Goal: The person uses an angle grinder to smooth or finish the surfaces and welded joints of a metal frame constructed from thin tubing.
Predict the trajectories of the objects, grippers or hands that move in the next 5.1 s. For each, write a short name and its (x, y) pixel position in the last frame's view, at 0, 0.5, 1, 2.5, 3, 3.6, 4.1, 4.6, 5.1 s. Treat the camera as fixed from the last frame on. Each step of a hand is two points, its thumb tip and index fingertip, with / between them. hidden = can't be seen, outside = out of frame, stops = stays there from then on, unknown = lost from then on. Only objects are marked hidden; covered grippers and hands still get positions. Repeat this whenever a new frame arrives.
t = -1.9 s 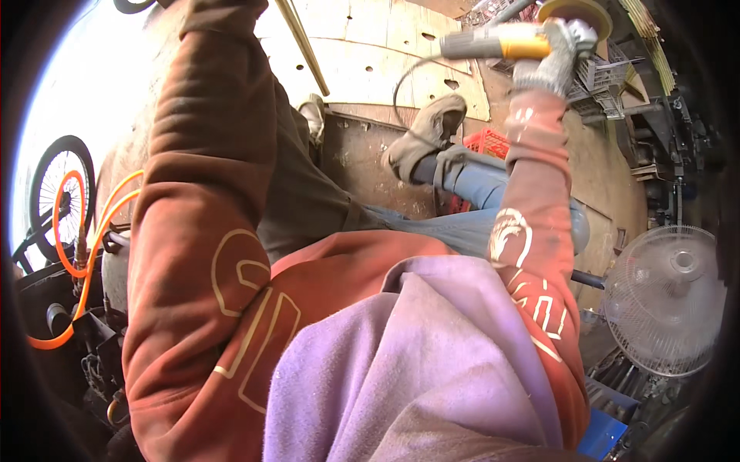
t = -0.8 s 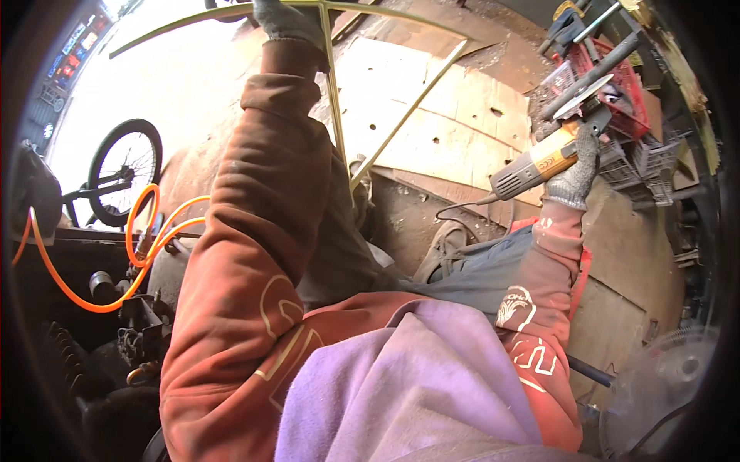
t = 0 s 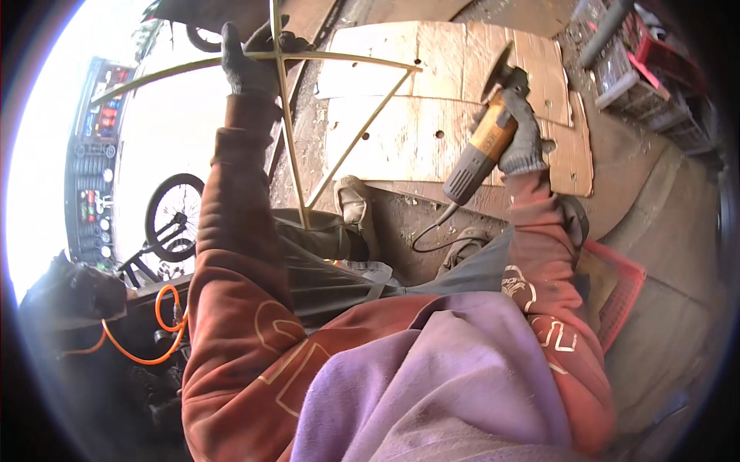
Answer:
yellow and gray angle grinder: (490, 134) (494, 145) (497, 147) (472, 156) (410, 187) (400, 178) (393, 171) (398, 171) (388, 169)
gold metal tube frame: (287, 110) (366, 48) (377, 43) (334, 81) (322, 74) (300, 100) (291, 105) (290, 102) (283, 103)
left hand: (225, 30)/(287, 22) outside outside (255, 21)/(266, 28) (194, 16)/(197, 32) (183, 73)/(180, 86) (169, 80)/(163, 89) (187, 79)/(184, 90) (190, 74)/(188, 82)
right hand: (508, 96)/(495, 98) (508, 111)/(499, 106) (514, 108)/(505, 109) (476, 114)/(475, 113) (398, 153)/(406, 151) (396, 148)/(396, 153) (385, 147)/(387, 155) (398, 147)/(394, 156) (382, 144)/(384, 146)

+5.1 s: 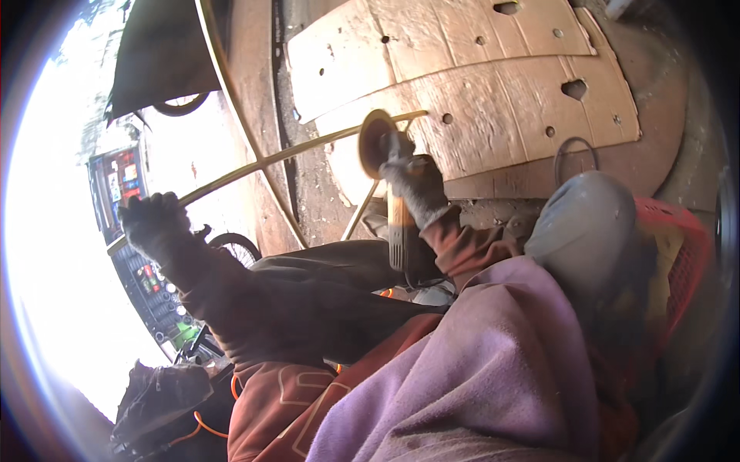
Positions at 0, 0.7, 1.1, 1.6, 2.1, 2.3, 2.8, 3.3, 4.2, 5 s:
yellow and gray angle grinder: (398, 194) (387, 193) (411, 177) (416, 176) (404, 179) (389, 184) (358, 204) (363, 229) hidden hidden
gold metal tube frame: (261, 164) (253, 166) (252, 166) (253, 167) (262, 139) (270, 128) (271, 125) (271, 166) (274, 180) (271, 183)
left hand: (156, 194)/(160, 201) (156, 192)/(158, 197) (153, 206)/(153, 211) (152, 206)/(151, 214) (113, 166)/(123, 174) (133, 136)/(134, 150) (124, 118)/(127, 121) (146, 202)/(155, 205) (136, 237)/(153, 242) (155, 232)/(162, 233)
right hand: (380, 169)/(383, 168) (377, 166)/(379, 170) (409, 144)/(408, 146) (417, 142)/(409, 149) (404, 141)/(398, 147) (381, 157)/(375, 149) (343, 177)/(346, 166) (343, 200)/(331, 193) unknown

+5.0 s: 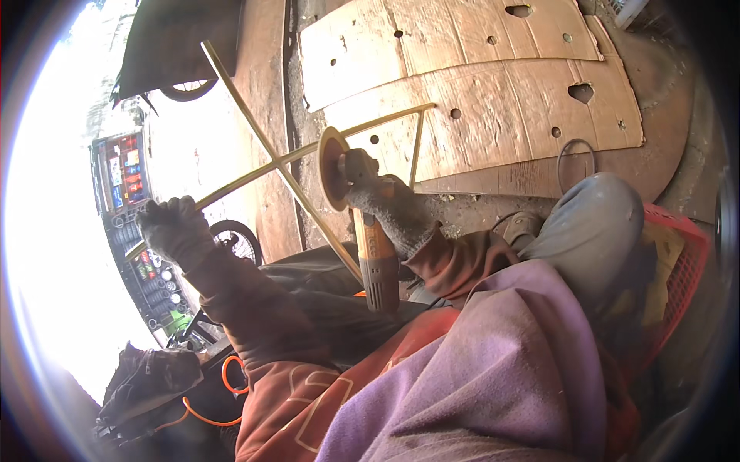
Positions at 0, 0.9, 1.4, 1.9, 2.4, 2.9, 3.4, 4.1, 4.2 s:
yellow and gray angle grinder: hidden (408, 174) (391, 192) (374, 208) (490, 161) (529, 155) (497, 192) (413, 180) (406, 182)
gold metal tube frame: (279, 163) (274, 162) (276, 162) (288, 154) (282, 121) (286, 140) (285, 133) (278, 133) (278, 132)
left hand: (156, 204)/(163, 205) (148, 203)/(159, 200) (163, 193)/(169, 198) (130, 209)/(147, 224) (151, 125)/(159, 125) (135, 168)/(163, 187) (166, 155)/(179, 146) (150, 153)/(166, 162) (148, 154)/(166, 163)

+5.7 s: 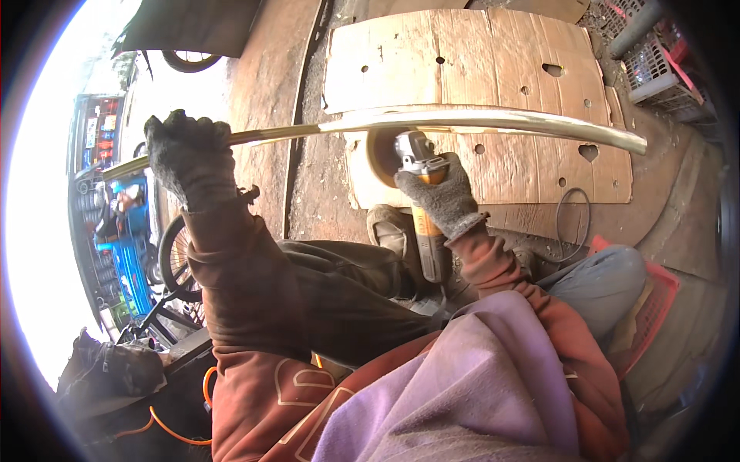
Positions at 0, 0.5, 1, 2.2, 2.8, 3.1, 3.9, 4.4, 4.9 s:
yellow and gray angle grinder: (424, 208) (442, 206) (440, 201) (433, 201) (436, 198) (417, 199) (421, 197) (440, 198) (450, 192)
gold metal tube frame: (331, 127) (338, 121) (329, 124) (313, 123) (302, 129) (293, 132) (294, 127) (315, 116) (314, 119)
left hand: (174, 121)/(178, 124) (170, 109)/(183, 114) (166, 116)/(177, 125) (144, 120)/(162, 136) (161, 118)/(171, 130) (166, 124)/(174, 132) (164, 117)/(170, 126) (153, 100)/(168, 119) (154, 105)/(166, 125)
right hand: (405, 178)/(427, 168) (421, 174)/(439, 168) (421, 167)/(439, 163) (425, 169)/(433, 167) (429, 167)/(434, 165) (413, 168)/(426, 158) (418, 169)/(430, 160) (434, 166)/(438, 168) (449, 160)/(449, 164)

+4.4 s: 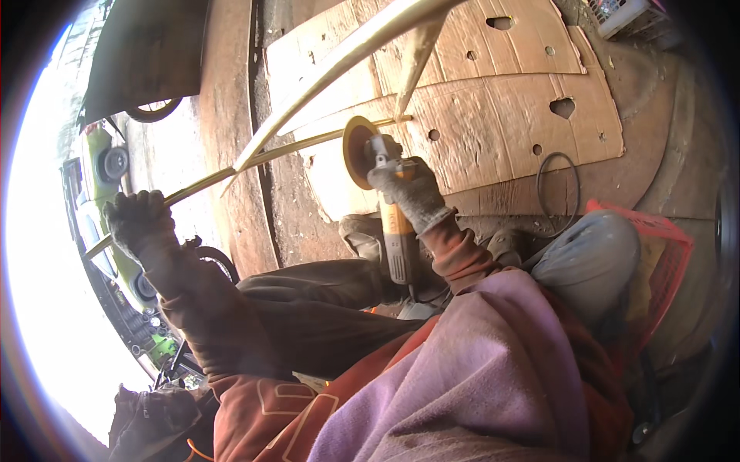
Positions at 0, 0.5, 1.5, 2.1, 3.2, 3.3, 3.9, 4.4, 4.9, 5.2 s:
yellow and gray angle grinder: (391, 206) (403, 194) (365, 216) (369, 216) (373, 224) (367, 223) (397, 209) (386, 214) (371, 227) (429, 248)
gold metal tube frame: (250, 159) (250, 162) (241, 173) (247, 172) (253, 165) (250, 166) (248, 167) (251, 170) (245, 180) (238, 176)
left hand: (109, 202)/(125, 214) (112, 205)/(126, 219) (112, 209)/(129, 224) (116, 211)/(133, 223) (136, 205)/(140, 218) (134, 209)/(138, 221) (108, 201)/(131, 216) (117, 201)/(126, 203) (102, 205)/(125, 191) (99, 194)/(127, 204)
right hand: (375, 175)/(383, 173) (393, 161)/(397, 163) (353, 188)/(364, 179) (358, 186)/(366, 185) (353, 195)/(363, 181) (350, 195)/(361, 180) (372, 182)/(384, 177) (350, 191)/(374, 175) (340, 210)/(365, 182) (426, 209)/(424, 211)

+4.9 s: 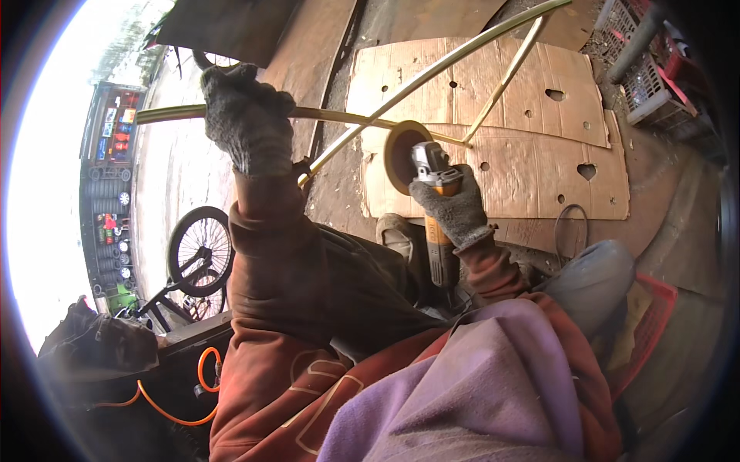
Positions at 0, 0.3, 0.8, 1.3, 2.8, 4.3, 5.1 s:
yellow and gray angle grinder: (435, 210) (474, 244) (576, 223) (577, 227) (474, 248) (416, 260) (453, 246)
gold metal tube frame: (370, 120) (359, 118) (365, 116) (423, 168) (349, 206) (360, 157) (368, 198)
left hand: (220, 68)/(251, 71) (213, 62)/(236, 87) (338, 89)/(340, 100) (409, 102)/(444, 106) outside outside outside
right hand: (418, 186)/(440, 174) (482, 209)/(477, 213) (607, 189)/(589, 183) (611, 196)/(584, 189) (444, 245)/(464, 202) (403, 260)/(407, 228) (435, 260)/(453, 205)

